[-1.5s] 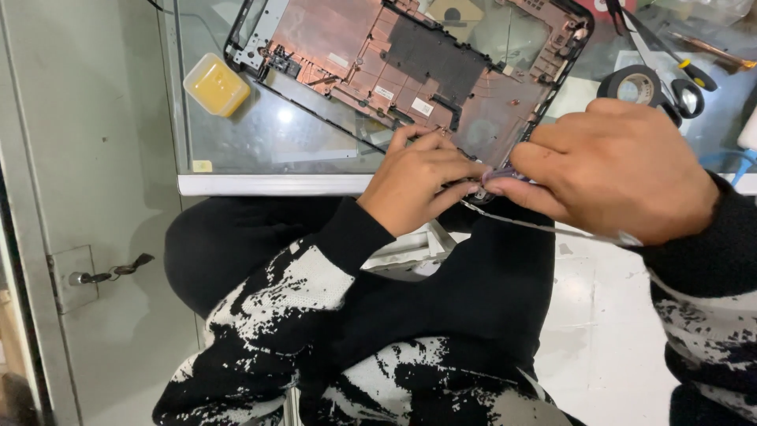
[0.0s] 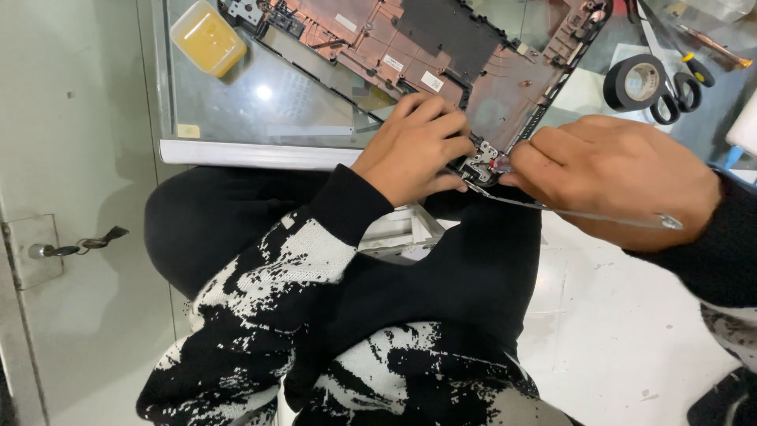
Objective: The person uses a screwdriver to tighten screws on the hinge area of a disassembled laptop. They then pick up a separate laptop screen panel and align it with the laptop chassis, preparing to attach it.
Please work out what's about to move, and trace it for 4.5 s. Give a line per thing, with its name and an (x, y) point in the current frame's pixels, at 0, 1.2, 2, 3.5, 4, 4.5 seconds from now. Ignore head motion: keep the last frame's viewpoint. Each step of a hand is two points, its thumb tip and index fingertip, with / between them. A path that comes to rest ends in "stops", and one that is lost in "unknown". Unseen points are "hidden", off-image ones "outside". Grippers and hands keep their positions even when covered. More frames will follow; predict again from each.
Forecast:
laptop bottom chassis with copper-colored interior: (432, 53) (426, 17) (426, 17) (426, 17) (426, 17) (435, 20)
small screwdriver with purple and red handle: (503, 166) outside (694, 104) (639, 109) stops
left hand: (465, 190)/(466, 154) (528, 212)/(549, 182) unknown
right hand: (509, 185)/(550, 181) outside (668, 105)/(699, 104) outside (550, 194)/(596, 151) (499, 176)/(502, 171)

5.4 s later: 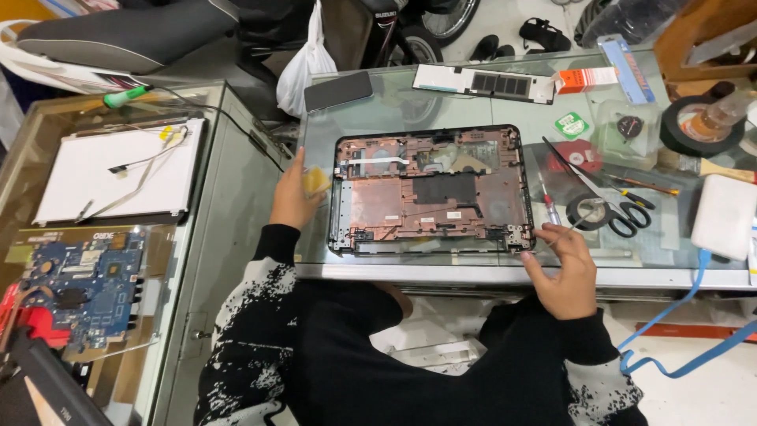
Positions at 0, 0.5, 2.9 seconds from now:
laptop bottom chassis with copper-colored interior: (432, 192) (416, 194) (416, 194)
black laptop screen bezel frame: (57, 388) (57, 388) (80, 395)
left hand: (323, 194)/(300, 148) (321, 189)/(278, 141) outside
right hand: (527, 253)/(537, 234) (560, 215)/(562, 206) unknown

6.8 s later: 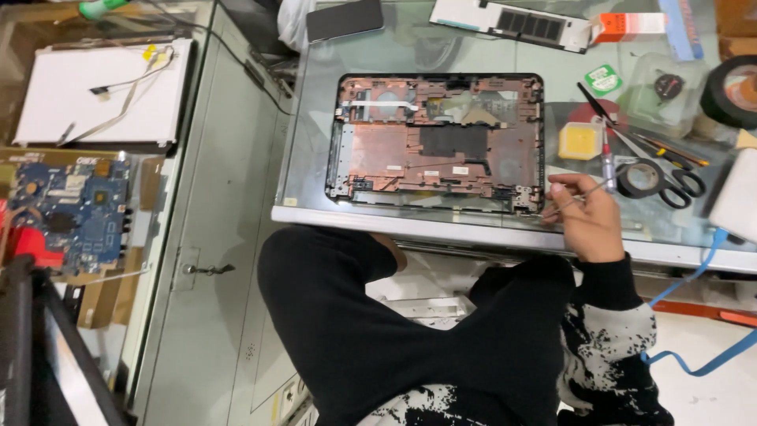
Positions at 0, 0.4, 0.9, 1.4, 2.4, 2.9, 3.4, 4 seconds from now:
laptop bottom chassis with copper-colored interior: (438, 142) (444, 149) (439, 144) (435, 90) hidden hidden hidden (426, 82)
black laptop screen bezel frame: (21, 343) (21, 343) (21, 343) (21, 343) (21, 343) (10, 358) outside outside
right hand: (554, 185)/(549, 181) (539, 176)/(551, 169) (537, 167)/(545, 155) (544, 137)/(555, 118) unknown

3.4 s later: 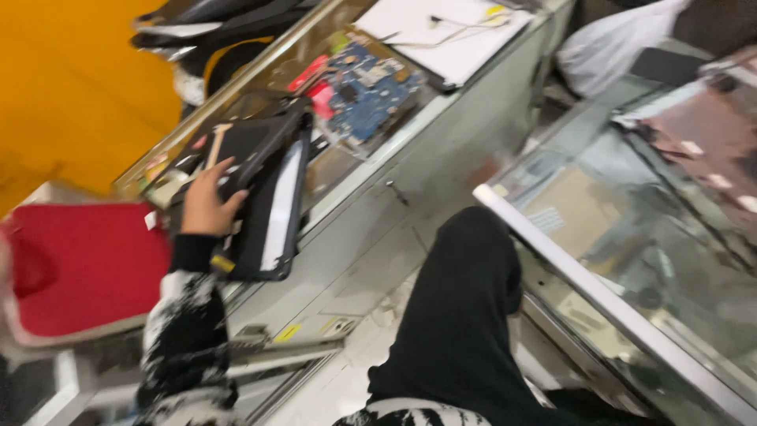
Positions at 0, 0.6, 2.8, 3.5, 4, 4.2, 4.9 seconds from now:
black laptop screen back cover with silver strips: (254, 201) (254, 201) (254, 201) (254, 202) (252, 204) (253, 215) (442, 229)
black laptop screen bezel frame: (270, 148) (241, 153) (239, 141) (239, 141) (234, 137) (232, 137) (243, 141)
small laptop cooling fan: hidden (230, 189) (234, 180) (221, 181) (208, 177) (200, 176) (217, 187)
left hand: (242, 194)/(230, 158) (218, 192)/(209, 161) (229, 181)/(219, 169) (230, 189)/(199, 164) (220, 181)/(198, 164) (210, 180)/(195, 165) (228, 193)/(206, 176)

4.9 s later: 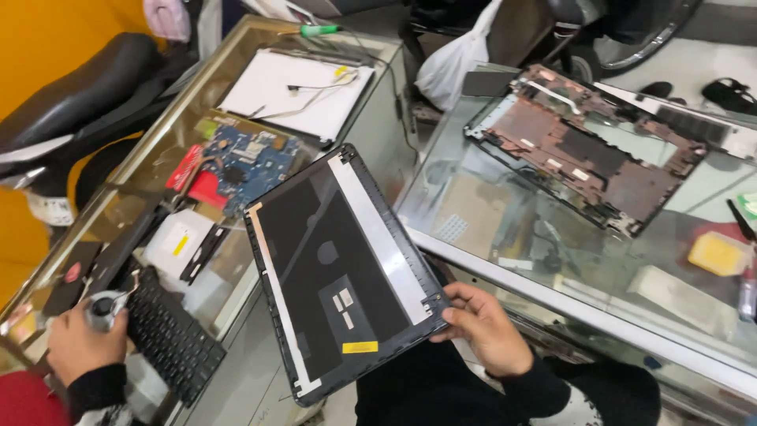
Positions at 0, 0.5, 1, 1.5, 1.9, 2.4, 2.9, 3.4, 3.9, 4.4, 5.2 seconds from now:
laptop bottom chassis with copper-colored interior: (585, 148) (585, 148) (585, 148) (585, 148) (585, 148) (585, 148) (586, 138) (602, 130) (622, 125) (630, 136) (602, 134)
black laptop screen back cover with silver strips: (345, 272) (443, 237) (473, 253) (502, 244) (494, 222) (470, 249) (477, 260) (494, 271) (505, 260) (518, 259) (513, 246)
black laptop screen bezel frame: (122, 251) (121, 258) (139, 256) (139, 256) (139, 256) (139, 256) (139, 256) (139, 256) (139, 256) hidden hidden
small laptop cooling fan: (104, 310) (124, 307) (129, 297) (129, 297) (129, 297) (129, 297) (129, 297) (129, 297) (129, 297) hidden hidden
left hand: (121, 312)/(87, 303) (138, 305)/(114, 301) (266, 299)/(250, 279) (460, 286)/(447, 254) (468, 284)/(455, 257) (463, 306)/(445, 273) (465, 306)/(448, 277) (475, 307)/(460, 284) (486, 300)/(478, 283) (494, 309)/(496, 315) (605, 280)/(623, 242)
right hand: (440, 311)/(432, 302) (558, 291)/(545, 279) (593, 281)/(575, 269) (642, 279)/(625, 268) (663, 272)/(640, 260) (693, 197)/(700, 205) (676, 186)/(686, 185) (684, 183)/(690, 170) (733, 177)/(710, 189) outside outside

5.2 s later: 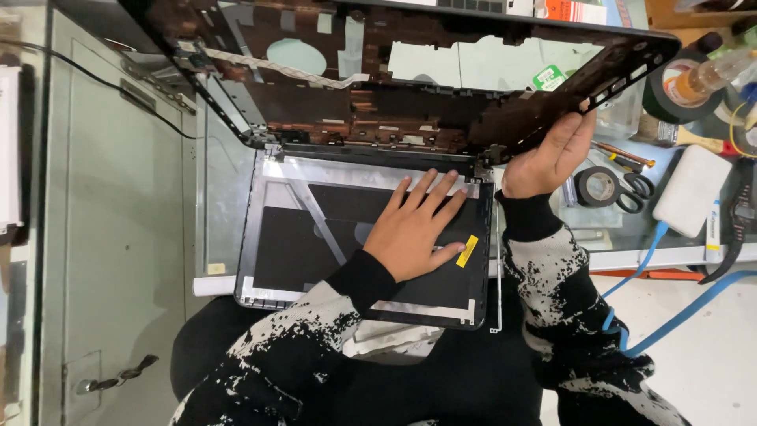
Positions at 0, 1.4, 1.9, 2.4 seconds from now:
laptop bottom chassis with copper-colored interior: (390, 83) (418, 81) (480, 67) (471, 83)
black laptop screen back cover with silver strips: (364, 237) (361, 220) stops
left hand: (464, 244)/(464, 192) (462, 220)/(453, 166) (463, 221)/(455, 163) (461, 212)/(459, 153)
right hand: (573, 125)/(590, 98) (596, 114)/(628, 97) (610, 117)/(645, 113) (592, 124)/(625, 115)

